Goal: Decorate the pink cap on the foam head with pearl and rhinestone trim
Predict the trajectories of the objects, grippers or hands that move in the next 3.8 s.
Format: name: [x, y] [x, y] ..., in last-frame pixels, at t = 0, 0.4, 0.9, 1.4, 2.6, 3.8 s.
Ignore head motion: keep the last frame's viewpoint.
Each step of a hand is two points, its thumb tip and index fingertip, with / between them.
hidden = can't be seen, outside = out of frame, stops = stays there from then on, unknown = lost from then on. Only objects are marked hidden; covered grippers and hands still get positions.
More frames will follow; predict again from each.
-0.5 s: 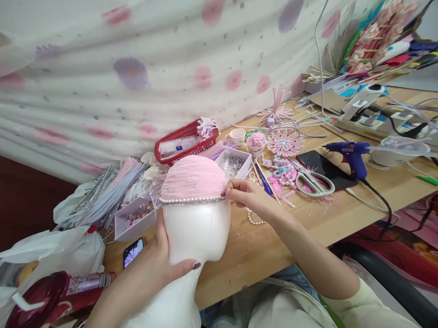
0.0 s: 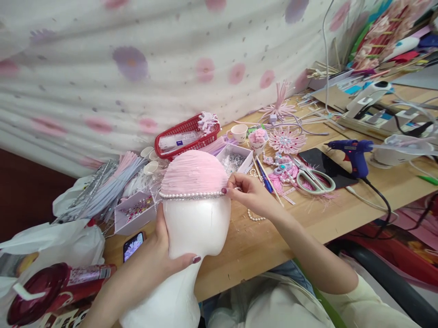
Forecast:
pearl bead strand: [252, 199] [252, 198] [252, 199] [245, 195] [244, 187] [242, 182]
right hand: [224, 191]/[231, 193] [225, 194]/[233, 194] [231, 183]/[236, 191] [230, 193]/[229, 189] [224, 191]/[225, 191] [228, 191]/[219, 192]

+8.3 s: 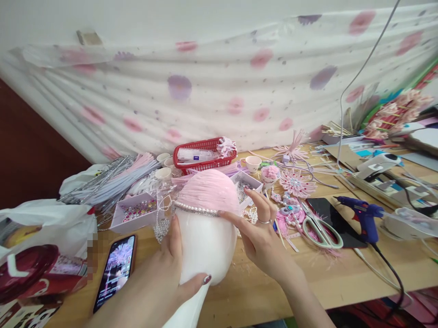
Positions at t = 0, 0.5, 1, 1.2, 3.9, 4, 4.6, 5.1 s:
white foam head with pink cap: [205, 239] [206, 240] [209, 240] [210, 240] [213, 244] stops
left hand: [197, 263]/[174, 216] [199, 268]/[173, 218] [201, 268]/[178, 218] [200, 270]/[178, 219] [206, 276]/[188, 221] [208, 276]/[187, 221] unknown
right hand: [250, 223]/[221, 214] [251, 224]/[221, 215] [253, 221]/[222, 214] [254, 221]/[221, 216] [252, 211]/[207, 205] [252, 211]/[207, 206] [252, 210]/[214, 208] [251, 211]/[210, 208]

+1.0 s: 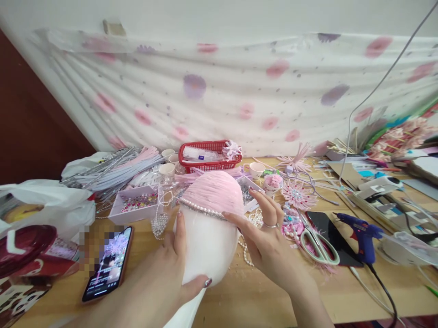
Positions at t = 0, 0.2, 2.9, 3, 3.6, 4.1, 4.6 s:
left hand: [198, 268]/[178, 215] [196, 270]/[179, 216] [202, 277]/[188, 220] [203, 277]/[188, 219] unknown
right hand: [254, 227]/[225, 216] [255, 227]/[224, 218] [255, 217]/[212, 205] [254, 217]/[211, 207] [255, 216]/[217, 210] [253, 217]/[214, 209] [222, 209]/[212, 200]

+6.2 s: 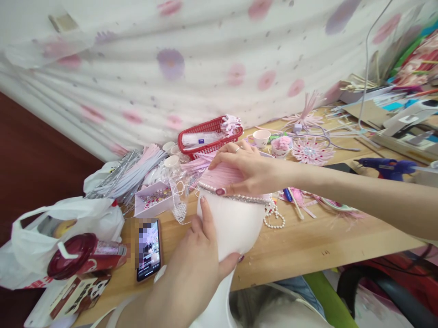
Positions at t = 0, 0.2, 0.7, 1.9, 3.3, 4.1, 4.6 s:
white foam head with pink cap: [227, 222] [227, 221] [228, 221] [206, 221] [218, 222] [191, 204] [222, 218]
pearl bead strand: [273, 213] [273, 213] [273, 213] [273, 202] [330, 250] [394, 249] [394, 249]
scissors with pale green handles: [332, 202] [332, 202] [332, 202] [332, 202] [332, 202] [332, 202] [346, 192]
left hand: [226, 247]/[201, 200] [226, 245]/[201, 200] [226, 246]/[202, 199] [204, 240]/[180, 200] [217, 246]/[224, 179] [189, 220]/[186, 167] [221, 237]/[221, 196]
right hand: [219, 190]/[210, 172] [217, 186]/[210, 173] [219, 189]/[210, 173] [300, 195]/[292, 200] [304, 251]/[305, 250] [288, 202]/[281, 197] [308, 206]/[300, 196]

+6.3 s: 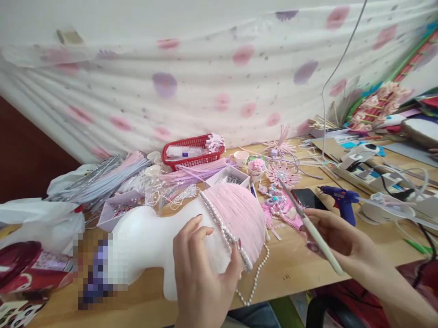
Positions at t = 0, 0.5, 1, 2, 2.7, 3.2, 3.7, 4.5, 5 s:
pearl bead strand: [257, 278] [241, 280] [240, 276] [242, 270] [245, 263] [247, 270] [238, 286] [236, 280] [235, 281]
scissors with pale green handles: [308, 226] [282, 220] [285, 224] [292, 232] [296, 237] [283, 228] [299, 221] [265, 201] [264, 198]
left hand: [226, 242]/[217, 233] [207, 234]/[212, 233] [209, 237]/[214, 235] [215, 238]/[217, 235] [216, 234]/[219, 233] [215, 232]/[218, 232] [206, 243]/[211, 245] [208, 233]/[208, 245] [213, 236]/[212, 250]
right hand: [303, 239]/[297, 212] [295, 224]/[276, 203] unknown

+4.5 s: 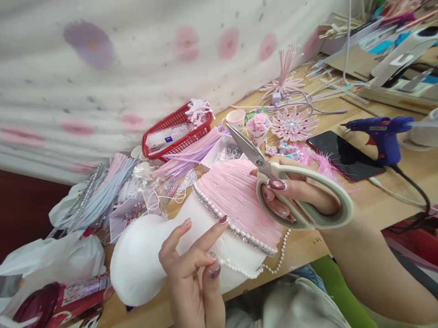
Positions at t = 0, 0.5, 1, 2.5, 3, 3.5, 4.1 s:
pearl bead strand: [264, 268] [262, 264] [265, 251] [301, 220] stops
scissors with pale green handles: [284, 184] [283, 182] [319, 174] [315, 192] stops
blue hot glue gun: [382, 133] [382, 133] [382, 133] hidden [377, 128] [357, 146] [312, 188]
left hand: [213, 255]/[217, 266] [222, 249]/[226, 264] [227, 265]/[229, 268] [223, 220]/[226, 209] [220, 220]/[229, 214] [219, 221]/[225, 213] [217, 216]/[225, 217]
right hand: [267, 182]/[263, 188] [266, 180]/[266, 184] [315, 173]/[312, 165] unknown

